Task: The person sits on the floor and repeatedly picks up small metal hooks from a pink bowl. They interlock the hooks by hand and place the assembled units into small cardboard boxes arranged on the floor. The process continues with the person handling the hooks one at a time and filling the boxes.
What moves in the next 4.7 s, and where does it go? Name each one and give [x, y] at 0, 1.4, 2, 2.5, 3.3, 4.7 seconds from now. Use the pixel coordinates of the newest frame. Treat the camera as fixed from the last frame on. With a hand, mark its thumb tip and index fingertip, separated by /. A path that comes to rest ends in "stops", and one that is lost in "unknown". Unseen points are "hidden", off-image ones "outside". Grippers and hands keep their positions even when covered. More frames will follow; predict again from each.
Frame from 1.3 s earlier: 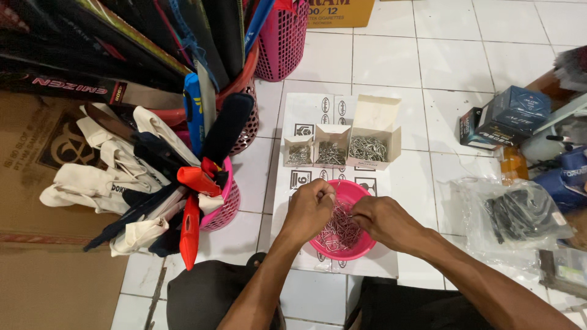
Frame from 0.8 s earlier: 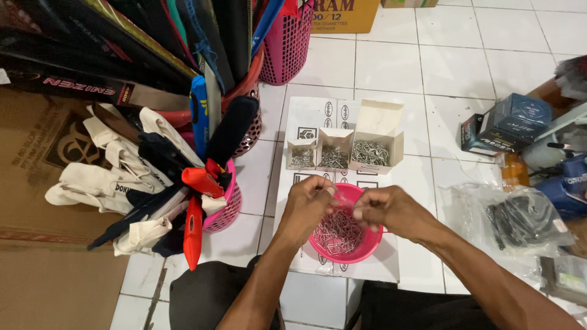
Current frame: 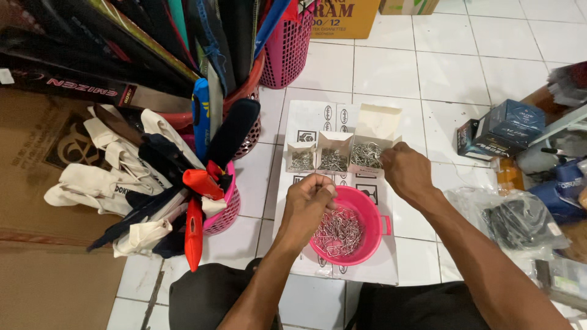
small metal fishing hook: [329, 189] [323, 178] [325, 179] [323, 178] [343, 210] [328, 186]
small metal fishing hook: hidden hidden hidden hidden [349, 206] [382, 159]
left hand: [330, 189]/[334, 189] [323, 184]/[329, 182] [324, 183]/[329, 181] [322, 182]/[327, 180] [339, 212]/[346, 211] [331, 191]/[335, 189]
right hand: [385, 161]/[384, 162] [346, 219]/[347, 219] [335, 217]/[339, 214] [321, 215]/[330, 217] [353, 213]/[349, 204] [389, 161]/[390, 164]

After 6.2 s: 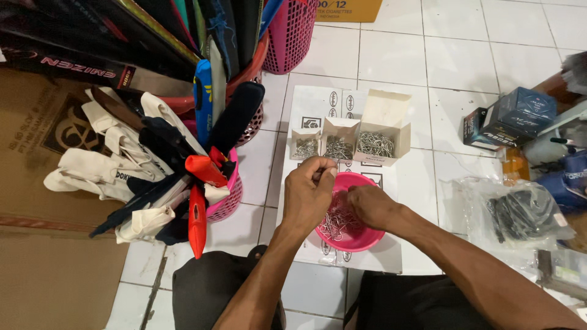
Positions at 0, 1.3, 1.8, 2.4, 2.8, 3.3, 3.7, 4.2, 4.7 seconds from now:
small metal fishing hook: [333, 167] hidden hidden [354, 199] [352, 190] [344, 179] [351, 183] [343, 177] [338, 172]
small metal fishing hook: hidden [357, 192] [360, 200] [357, 199] [357, 188] [352, 187] [354, 186] [364, 165] [379, 140]
left hand: [331, 173]/[337, 170] [341, 210]/[347, 208] [336, 208]/[342, 209] [349, 201]/[354, 201] [352, 192]/[354, 190] [343, 177]/[344, 175] [348, 184]/[353, 183] [341, 182]/[347, 179] [334, 178]/[340, 176]
right hand: [351, 204]/[352, 211] [360, 192]/[355, 202] [369, 200]/[359, 196] [368, 198]/[366, 206] [361, 188]/[355, 191] [355, 192]/[351, 193] [356, 189]/[354, 189] [366, 171]/[362, 166] [381, 151]/[382, 147]

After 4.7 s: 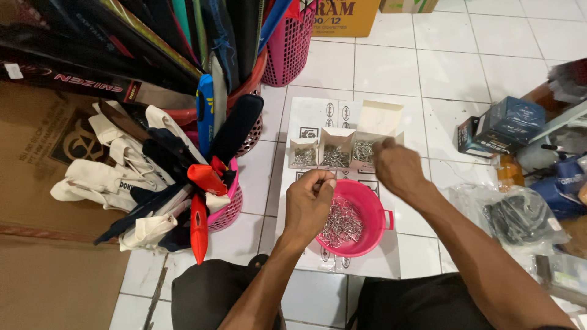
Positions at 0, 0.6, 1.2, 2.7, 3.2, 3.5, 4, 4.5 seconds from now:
small metal fishing hook: [334, 179] [335, 182] [336, 184] [339, 185] [328, 178] [320, 173] stops
small metal fishing hook: hidden hidden [345, 199] [349, 183] [352, 167] [353, 156] hidden hidden
left hand: [330, 185]/[336, 183] [332, 184]/[337, 182] [334, 188]/[338, 186] [337, 186]/[341, 184] [325, 180]/[329, 177] [319, 178]/[323, 175] stops
right hand: [375, 159]/[377, 156] [338, 212]/[341, 209] [350, 207]/[346, 210] [353, 185]/[348, 182] [351, 171]/[351, 171] [351, 164]/[353, 166] [329, 208]/[331, 212] [342, 221]/[342, 218]

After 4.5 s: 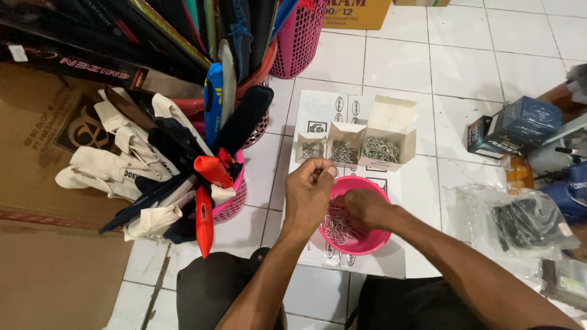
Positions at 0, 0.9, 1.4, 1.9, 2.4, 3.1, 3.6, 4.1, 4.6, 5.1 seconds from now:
small metal fishing hook: [334, 168] [352, 190] [346, 180] [347, 181] [328, 166] [329, 164] [331, 166] [342, 182] [352, 195] [351, 197]
small metal fishing hook: hidden [359, 184] [358, 177] [351, 183] [361, 150] hidden hidden hidden hidden hidden
left hand: [330, 172]/[336, 170] [352, 192]/[355, 192] [344, 183]/[348, 183] [345, 182]/[350, 181] [325, 170]/[331, 167] [325, 168]/[331, 166] [329, 171]/[335, 170] [340, 186]/[346, 186] [350, 200]/[357, 199] [350, 198]/[355, 199]
right hand: [349, 216]/[350, 214] [368, 185]/[363, 185] [364, 177]/[359, 177] [355, 186]/[349, 186] [363, 161]/[366, 162] [346, 209]/[345, 205] [348, 215]/[349, 216] [368, 211]/[360, 211] [372, 202]/[362, 199] [377, 209]/[367, 201]

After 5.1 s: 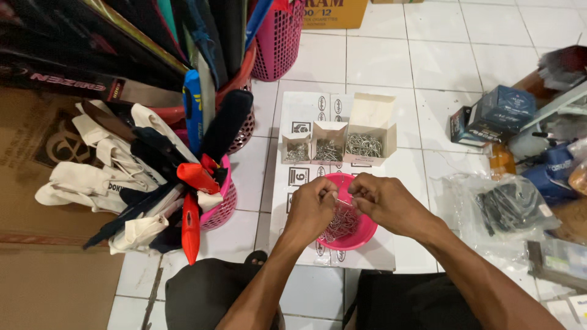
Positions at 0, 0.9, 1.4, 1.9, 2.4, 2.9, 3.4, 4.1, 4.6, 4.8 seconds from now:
small metal fishing hook: [335, 194] [342, 194] [342, 190] [335, 183] [342, 188] [329, 179] [314, 170] stops
small metal fishing hook: [346, 202] [348, 195] [353, 185] [341, 196] [346, 189] [350, 176] [346, 146] hidden hidden hidden
left hand: [334, 196]/[339, 196] [338, 195]/[343, 196] [339, 190]/[345, 193] [333, 183]/[338, 184] [339, 191]/[343, 188] [326, 183]/[331, 180] [310, 174]/[316, 171] stops
right hand: [360, 204]/[350, 197] [353, 201]/[347, 190] [357, 183]/[349, 182] [342, 200]/[340, 200] [347, 191]/[344, 192] [351, 178]/[345, 177] [344, 154]/[345, 155] [338, 214]/[340, 212] [330, 213]/[341, 212] [327, 212]/[335, 214]

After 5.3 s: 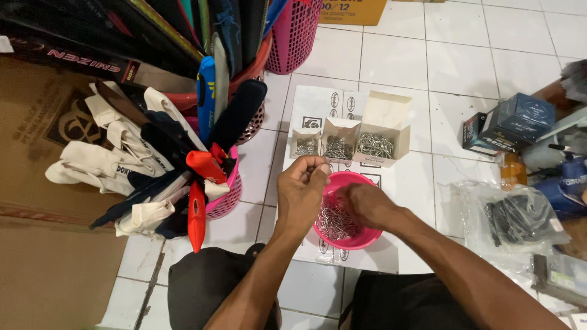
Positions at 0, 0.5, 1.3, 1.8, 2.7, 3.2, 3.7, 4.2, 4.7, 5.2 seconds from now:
small metal fishing hook: [328, 165] [328, 165] [351, 191] [352, 186] [338, 178] [340, 179] [294, 147] [299, 147] [307, 151] [316, 157]
small metal fishing hook: hidden hidden [357, 192] [357, 185] [346, 188] [345, 183] [323, 148] hidden hidden hidden
left hand: [323, 169]/[329, 165] [324, 170]/[330, 166] [347, 193]/[352, 192] [349, 189]/[353, 188] [336, 184]/[341, 185] [336, 180]/[345, 180] [289, 152]/[294, 150] [294, 150]/[298, 150] [304, 153]/[308, 151] [313, 160]/[320, 159]
right hand: [340, 211]/[344, 208] [337, 213]/[337, 213] [360, 189]/[359, 185] [358, 194]/[355, 187] [350, 196]/[347, 190] [350, 190]/[344, 190] [327, 160]/[331, 162] [317, 156]/[321, 157] [339, 208]/[332, 201] [352, 207]/[347, 204]

